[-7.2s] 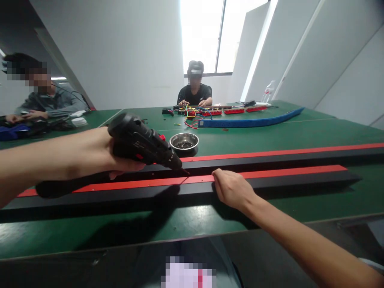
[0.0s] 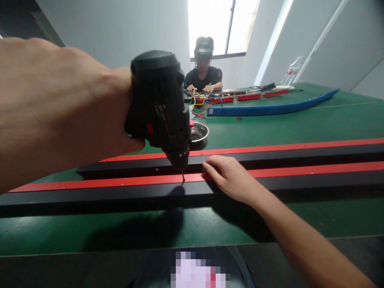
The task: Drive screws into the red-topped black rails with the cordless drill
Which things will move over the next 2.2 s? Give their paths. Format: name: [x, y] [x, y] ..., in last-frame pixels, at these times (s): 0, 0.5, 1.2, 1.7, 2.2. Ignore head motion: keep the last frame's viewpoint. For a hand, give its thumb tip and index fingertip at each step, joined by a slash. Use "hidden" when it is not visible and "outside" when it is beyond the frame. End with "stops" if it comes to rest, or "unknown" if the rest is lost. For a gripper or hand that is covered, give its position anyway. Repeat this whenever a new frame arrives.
black cordless drill: hidden hidden [123, 158] [118, 165] [116, 164]
red-topped black rail: [171, 188] [173, 188] [201, 186] [198, 188] [198, 188]
right hand: [205, 164]/[209, 176] [201, 180]/[200, 184] [266, 170]/[264, 174] [198, 133]/[199, 134] [190, 139]/[191, 139]

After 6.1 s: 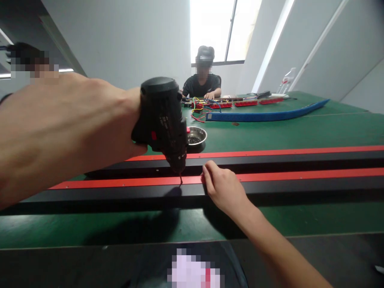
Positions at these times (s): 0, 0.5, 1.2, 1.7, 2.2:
black cordless drill: hidden hidden [123, 167] [111, 163] [115, 162]
red-topped black rail: [195, 189] [196, 188] [225, 188] stops
right hand: [206, 172]/[205, 177] [204, 180]/[202, 182] [254, 161]/[253, 163] [190, 133]/[194, 136] [191, 142]/[191, 143]

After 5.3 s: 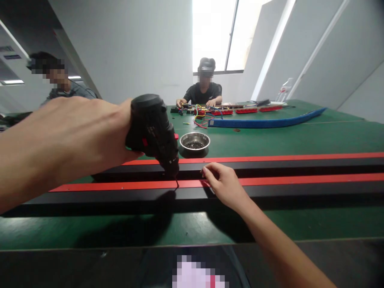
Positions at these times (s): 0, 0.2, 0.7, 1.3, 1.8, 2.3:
black cordless drill: [150, 130] [159, 131] [142, 147] [124, 166] [121, 169] [120, 168]
red-topped black rail: [228, 191] [228, 191] [231, 190] [257, 189] [240, 185] [240, 185]
left hand: [136, 138]/[121, 132] [145, 149]/[123, 132] unknown
right hand: [204, 170]/[203, 177] [204, 169]/[203, 176] [203, 184]/[201, 185] [255, 176]/[254, 179] [209, 141]/[211, 146] [191, 149]/[195, 149]

